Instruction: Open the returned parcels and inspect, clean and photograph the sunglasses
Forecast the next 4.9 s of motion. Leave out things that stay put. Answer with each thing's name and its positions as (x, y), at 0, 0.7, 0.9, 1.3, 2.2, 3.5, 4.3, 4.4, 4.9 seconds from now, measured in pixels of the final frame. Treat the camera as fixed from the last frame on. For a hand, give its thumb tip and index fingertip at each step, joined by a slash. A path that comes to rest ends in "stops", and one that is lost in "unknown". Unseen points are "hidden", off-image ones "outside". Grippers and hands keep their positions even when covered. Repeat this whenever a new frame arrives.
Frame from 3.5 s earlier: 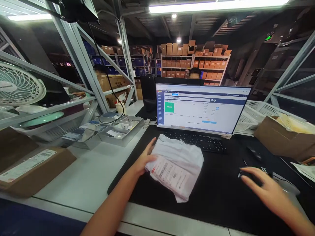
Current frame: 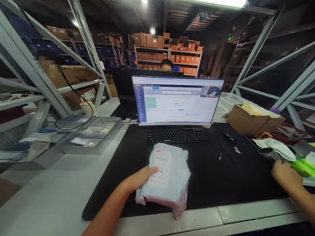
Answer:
white plastic mailer parcel: (166, 177) (160, 176) (161, 173) (161, 173) (161, 175) (162, 177) (163, 177) (163, 179) (169, 177)
left hand: (158, 167)/(160, 169) (146, 154)/(146, 165) (144, 152)/(145, 161) (150, 155)/(149, 165) (152, 156)/(152, 166) (153, 156)/(152, 163) (153, 156)/(150, 167) (152, 156)/(149, 167) (153, 159)/(152, 165)

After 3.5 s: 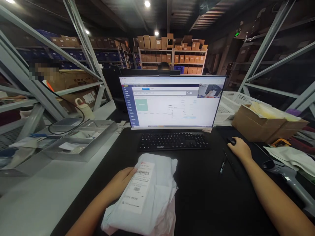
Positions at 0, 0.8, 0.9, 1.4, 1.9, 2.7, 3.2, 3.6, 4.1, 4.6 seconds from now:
white plastic mailer parcel: (148, 193) (149, 195) (148, 196) (157, 193) (145, 201) (146, 196) (147, 193) (147, 191) (151, 185) (147, 186)
left hand: (138, 168)/(139, 175) (138, 168)/(135, 180) (137, 168)/(134, 180) (139, 171)/(140, 177) (137, 171)/(137, 180) (139, 171)/(137, 180) (139, 170)/(137, 180) (138, 170)/(135, 182) (138, 170)/(137, 178) (138, 169)/(138, 179)

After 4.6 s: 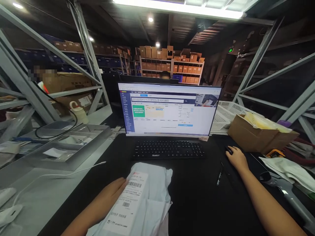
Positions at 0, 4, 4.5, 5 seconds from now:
white plastic mailer parcel: (139, 200) (142, 209) stops

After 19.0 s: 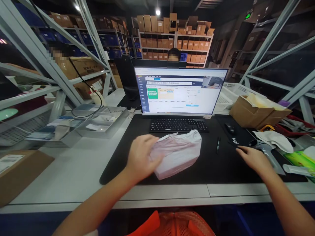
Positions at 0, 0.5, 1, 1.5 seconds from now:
white plastic mailer parcel: (175, 154) (176, 153) (170, 160) (163, 160)
left hand: (164, 152)/(163, 143) (169, 137)/(167, 141) (141, 138)/(142, 140) (151, 178)/(149, 182)

